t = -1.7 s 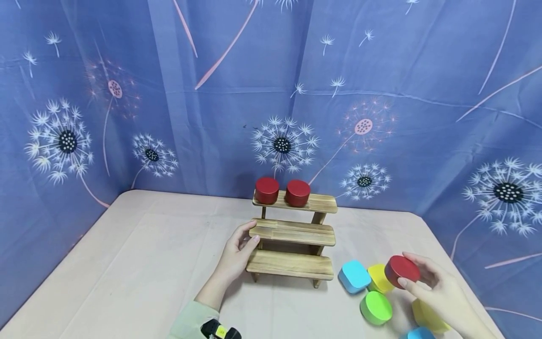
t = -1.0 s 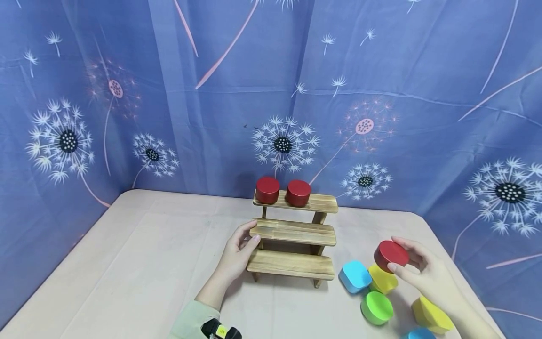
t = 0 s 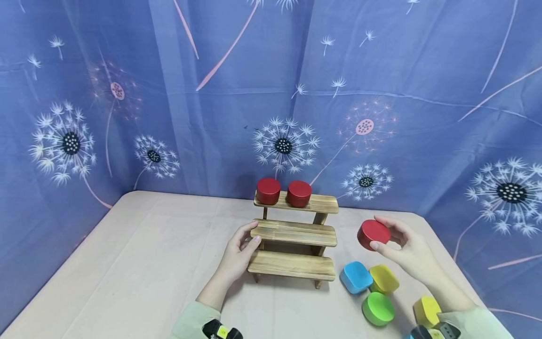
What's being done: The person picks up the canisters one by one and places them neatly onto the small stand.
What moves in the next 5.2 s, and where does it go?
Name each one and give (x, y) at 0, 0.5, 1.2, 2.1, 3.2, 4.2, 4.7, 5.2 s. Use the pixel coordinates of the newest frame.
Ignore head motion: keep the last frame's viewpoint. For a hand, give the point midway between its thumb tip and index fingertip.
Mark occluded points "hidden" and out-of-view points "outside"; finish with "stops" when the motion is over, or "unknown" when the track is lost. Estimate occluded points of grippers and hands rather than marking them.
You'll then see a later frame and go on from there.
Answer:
red round canister: (373, 235) (367, 226) (355, 215) (342, 203) (332, 198) stops
right hand: (377, 231) (369, 222) (359, 210) (345, 197) (335, 191) (333, 192) (335, 193) (339, 197)

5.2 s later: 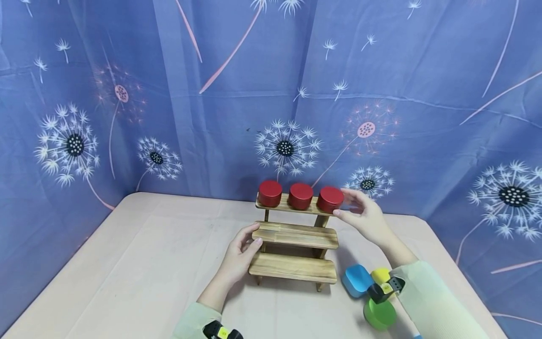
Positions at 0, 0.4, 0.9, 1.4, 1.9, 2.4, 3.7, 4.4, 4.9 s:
right hand: (341, 200) (342, 204) (348, 212) (355, 225) (360, 238) (367, 256) (378, 292) (377, 301) (378, 309)

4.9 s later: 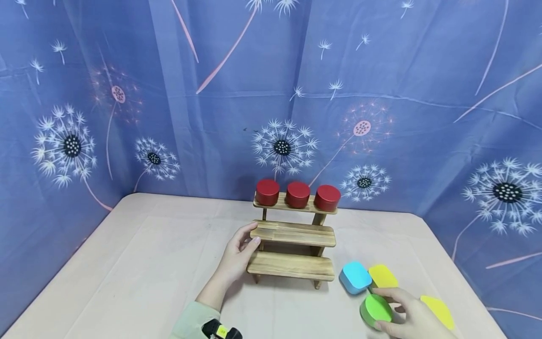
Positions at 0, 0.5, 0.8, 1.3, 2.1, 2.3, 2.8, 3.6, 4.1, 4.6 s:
green round canister: (376, 311) (376, 312) (376, 312) (376, 308) (369, 297) (367, 294) (357, 281) (339, 267) (328, 261) (315, 255)
right hand: (375, 305) (378, 310) (378, 310) (377, 305) (371, 294) (369, 291) (360, 281) (342, 265) (331, 259) (318, 252)

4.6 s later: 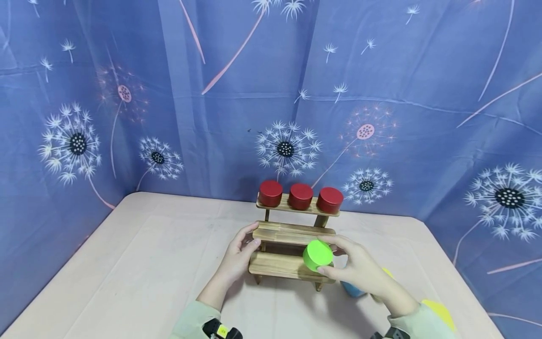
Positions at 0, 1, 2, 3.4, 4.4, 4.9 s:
green round canister: (318, 256) (299, 242) (283, 232) (278, 230) stops
right hand: (321, 253) (303, 239) (284, 229) (285, 230) (297, 238) (320, 249)

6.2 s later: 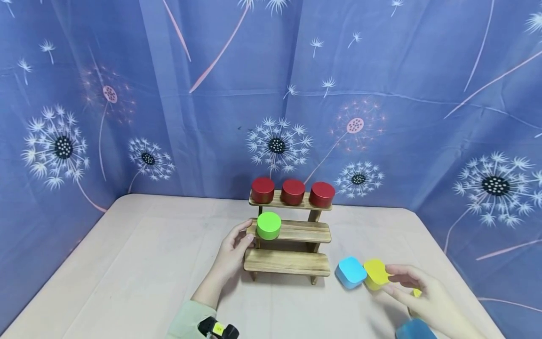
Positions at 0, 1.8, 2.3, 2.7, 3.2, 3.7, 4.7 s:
blue square canister: (415, 332) hidden hidden hidden (400, 320) (389, 303) (368, 259)

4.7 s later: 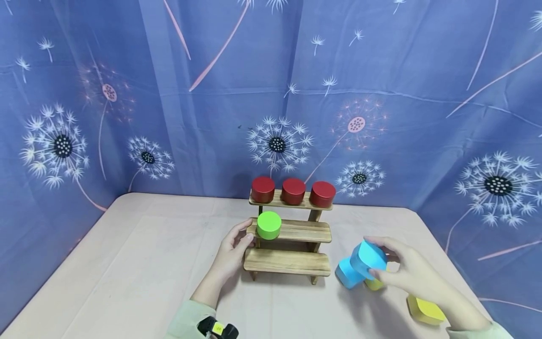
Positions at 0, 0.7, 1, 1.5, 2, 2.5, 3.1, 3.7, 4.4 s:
blue square canister: (368, 260) (346, 245) (337, 240) (325, 235) (313, 231) (309, 231) (308, 229) stops
right hand: (369, 254) (349, 241) (340, 237) (328, 234) (315, 231) (311, 233) (313, 233) (317, 233) (337, 237)

